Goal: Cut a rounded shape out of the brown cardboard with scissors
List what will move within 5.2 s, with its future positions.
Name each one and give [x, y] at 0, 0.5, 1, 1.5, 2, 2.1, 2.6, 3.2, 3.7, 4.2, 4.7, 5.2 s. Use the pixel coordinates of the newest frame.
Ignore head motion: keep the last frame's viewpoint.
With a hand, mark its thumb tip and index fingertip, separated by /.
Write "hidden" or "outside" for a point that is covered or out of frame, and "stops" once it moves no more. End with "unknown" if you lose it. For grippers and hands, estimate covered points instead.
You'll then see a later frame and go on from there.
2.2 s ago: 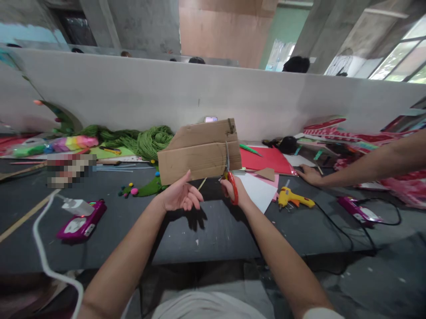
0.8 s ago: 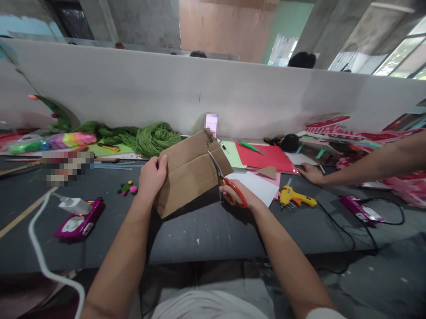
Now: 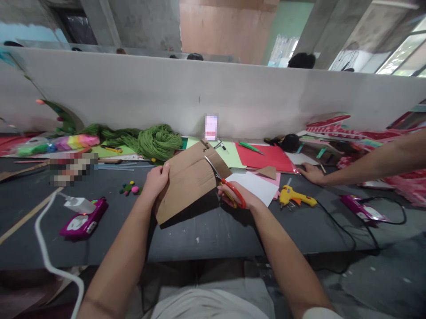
large brown cardboard sheet: [188, 182] [189, 181] [187, 181] [188, 179] [188, 178] [184, 173] [175, 167] [185, 179] [184, 178] [181, 179] [179, 181] [177, 180]
scissors with red and yellow handles: [224, 182] [223, 183] [223, 183] [223, 183] [224, 182] [225, 183] [230, 187] [231, 186] [232, 187] stops
left hand: [169, 165]/[168, 176] [168, 165]/[168, 176] [168, 164]/[165, 176] [168, 164]/[166, 175] [167, 163]/[165, 174] [161, 161]/[160, 173] [149, 158]/[149, 169] [166, 162]/[161, 173] [164, 162]/[160, 173] [163, 161]/[157, 173] [162, 163]/[158, 174] [161, 165]/[160, 174]
right hand: [217, 187]/[221, 196] [213, 188]/[225, 197] [215, 189]/[222, 198] [218, 193]/[225, 198] [215, 192]/[229, 201] [216, 190]/[229, 201] [229, 189]/[233, 204] [227, 185]/[234, 202] [229, 186]/[240, 205] [228, 188]/[241, 207] stops

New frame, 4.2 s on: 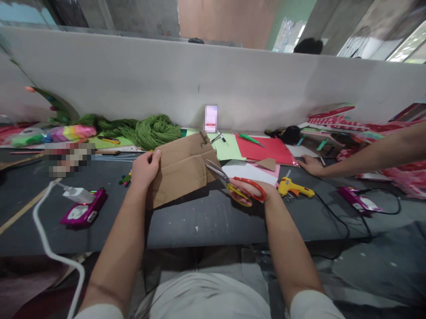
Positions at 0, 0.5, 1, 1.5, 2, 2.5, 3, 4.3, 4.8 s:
large brown cardboard sheet: [179, 170] [178, 172] [175, 172] [188, 177] [187, 174] [183, 172] [187, 174] [188, 177] [190, 178]
scissors with red and yellow handles: [231, 181] [230, 182] [231, 180] [228, 178] [226, 175] [219, 175] [223, 175] stops
left hand: [160, 153]/[155, 165] [160, 155]/[156, 166] [158, 157]/[158, 165] [169, 157]/[166, 168] [168, 155]/[164, 166] [163, 154]/[159, 166] [169, 156]/[162, 167] [172, 157]/[164, 168] [173, 157]/[165, 168]
right hand: [227, 179]/[239, 198] [226, 181]/[236, 198] [227, 181]/[236, 197] [224, 178]/[232, 195] [217, 177]/[226, 191] [211, 176]/[221, 189] [213, 175]/[222, 189] [212, 175]/[221, 188] [212, 174]/[225, 188]

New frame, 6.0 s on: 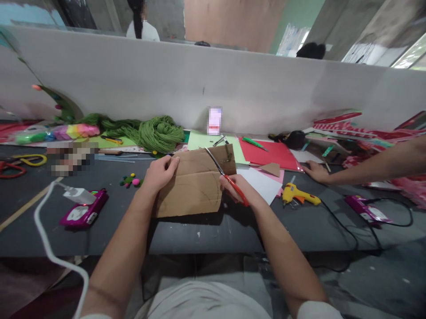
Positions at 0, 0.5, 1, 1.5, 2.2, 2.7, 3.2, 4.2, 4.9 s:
large brown cardboard sheet: [192, 182] [194, 183] [189, 184] [188, 182] [189, 184] [195, 191] [213, 155] [177, 145] [178, 147]
scissors with red and yellow handles: [226, 177] [228, 176] [228, 177] [261, 168] [277, 163] [235, 167] [259, 163] [220, 178] [220, 175]
brown cardboard offcut strip: hidden hidden [232, 156] [240, 170] [258, 158] [267, 164] stops
left hand: [178, 160]/[168, 170] [180, 160]/[171, 171] [178, 161]/[170, 171] [174, 158]/[168, 169] [177, 160]/[170, 171] [186, 163]/[181, 164] [200, 164]/[197, 161] [182, 155]/[180, 152] [187, 159]/[183, 156]
right hand: [217, 177]/[225, 191] [218, 177]/[231, 191] [219, 180]/[233, 190] [244, 170]/[257, 176] [258, 159]/[260, 163] [219, 175]/[228, 174] [238, 162]/[247, 167] [208, 176]/[210, 186] [212, 172]/[216, 188]

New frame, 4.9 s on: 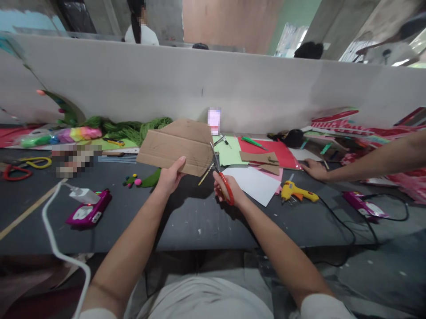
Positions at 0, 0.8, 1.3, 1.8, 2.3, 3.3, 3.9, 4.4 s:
large brown cardboard sheet: [178, 147] [182, 150] [185, 152] [185, 152] [186, 154] [186, 153] [187, 153] [181, 151]
left hand: [186, 158]/[183, 156] [189, 162]/[186, 155] [190, 163]/[188, 157] [191, 163]/[188, 156] [192, 164]/[191, 158] [192, 166]/[192, 158] [193, 165]/[192, 159] [186, 161]/[184, 156]
right hand: [212, 171]/[215, 186] [214, 169]/[215, 185] [215, 168]/[215, 185] [215, 169]/[218, 187] [216, 168]/[219, 189] [216, 168]/[217, 185] [214, 169]/[221, 186] [215, 183]/[216, 180]

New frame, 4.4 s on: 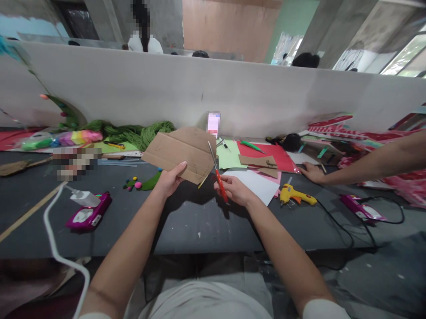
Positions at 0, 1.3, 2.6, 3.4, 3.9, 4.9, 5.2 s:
large brown cardboard sheet: [182, 154] [186, 157] [189, 159] stops
left hand: [187, 164]/[185, 159] [192, 168]/[190, 161] [194, 170]/[192, 163] stops
right hand: [215, 186]/[216, 183] [215, 175]/[221, 184] [213, 183]/[221, 188] [214, 182]/[221, 187] [215, 180]/[223, 185] [216, 183]/[224, 185] [218, 184]/[224, 186]

